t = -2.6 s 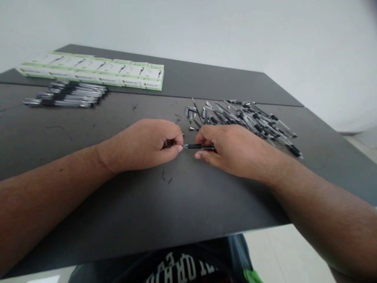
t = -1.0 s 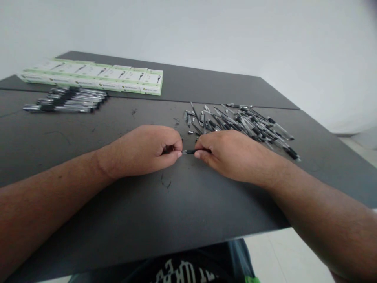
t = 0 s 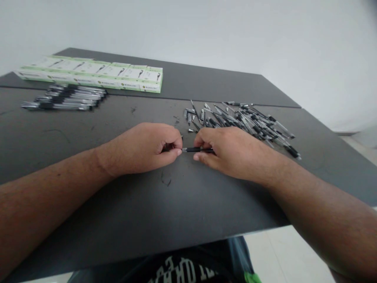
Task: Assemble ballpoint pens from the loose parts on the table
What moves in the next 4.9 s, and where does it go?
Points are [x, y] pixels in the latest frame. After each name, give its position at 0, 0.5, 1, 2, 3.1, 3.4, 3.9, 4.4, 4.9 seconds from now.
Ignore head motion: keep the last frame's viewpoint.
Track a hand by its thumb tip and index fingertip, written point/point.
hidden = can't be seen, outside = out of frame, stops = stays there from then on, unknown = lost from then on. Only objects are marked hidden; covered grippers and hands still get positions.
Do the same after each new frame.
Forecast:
right hand: [196, 154]/[195, 149] [196, 152]/[198, 152] [195, 154]/[193, 149] [195, 157]/[192, 151] [196, 154]/[197, 157] stops

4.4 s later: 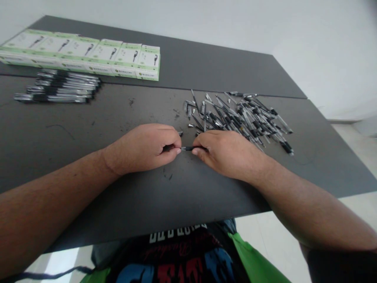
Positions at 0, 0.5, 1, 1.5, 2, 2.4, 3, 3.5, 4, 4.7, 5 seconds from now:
left hand: [176, 149]/[174, 153] [176, 149]/[174, 153] [176, 148]/[175, 152] [175, 149]/[174, 153] [175, 149]/[174, 153] [175, 149]/[174, 153] [175, 150]/[174, 153] [175, 149]/[174, 153] [172, 149]/[173, 149] [183, 147]/[191, 130] [183, 148]/[189, 131]
right hand: [193, 150]/[193, 149] [193, 151]/[194, 149] [193, 150]/[194, 149] [192, 151]/[193, 151] [192, 152]/[192, 150] [192, 152]/[192, 150] [193, 151]/[194, 152] [192, 153]/[192, 150] [193, 152]/[194, 152] [194, 157]/[196, 157] [194, 158]/[195, 156]

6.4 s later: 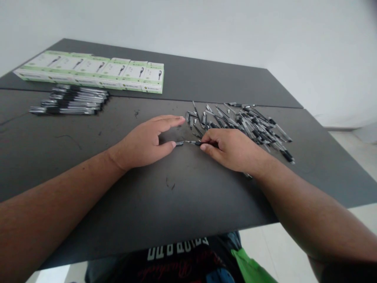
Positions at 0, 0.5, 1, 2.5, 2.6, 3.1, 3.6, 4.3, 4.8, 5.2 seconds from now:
clear pen with black grip: [202, 144] [204, 137] [205, 137] [198, 149] [198, 150] [196, 151] [197, 151] [199, 151] [197, 152] [196, 152]
small silver pen tip: hidden [186, 121] [191, 128] [185, 149] [186, 150] stops
left hand: [173, 142]/[185, 120] [177, 142]/[189, 118] [180, 150]/[194, 125] [181, 150]/[182, 152] [181, 151]/[182, 153] [181, 152]/[180, 154] stops
right hand: [202, 147]/[201, 146] [205, 139]/[204, 141] [204, 140]/[203, 141] [199, 151]/[194, 149] [199, 153]/[195, 149] [199, 152]/[196, 153] [198, 152]/[195, 153] [198, 155]/[196, 152] [197, 154]/[195, 155] [197, 154]/[195, 155]

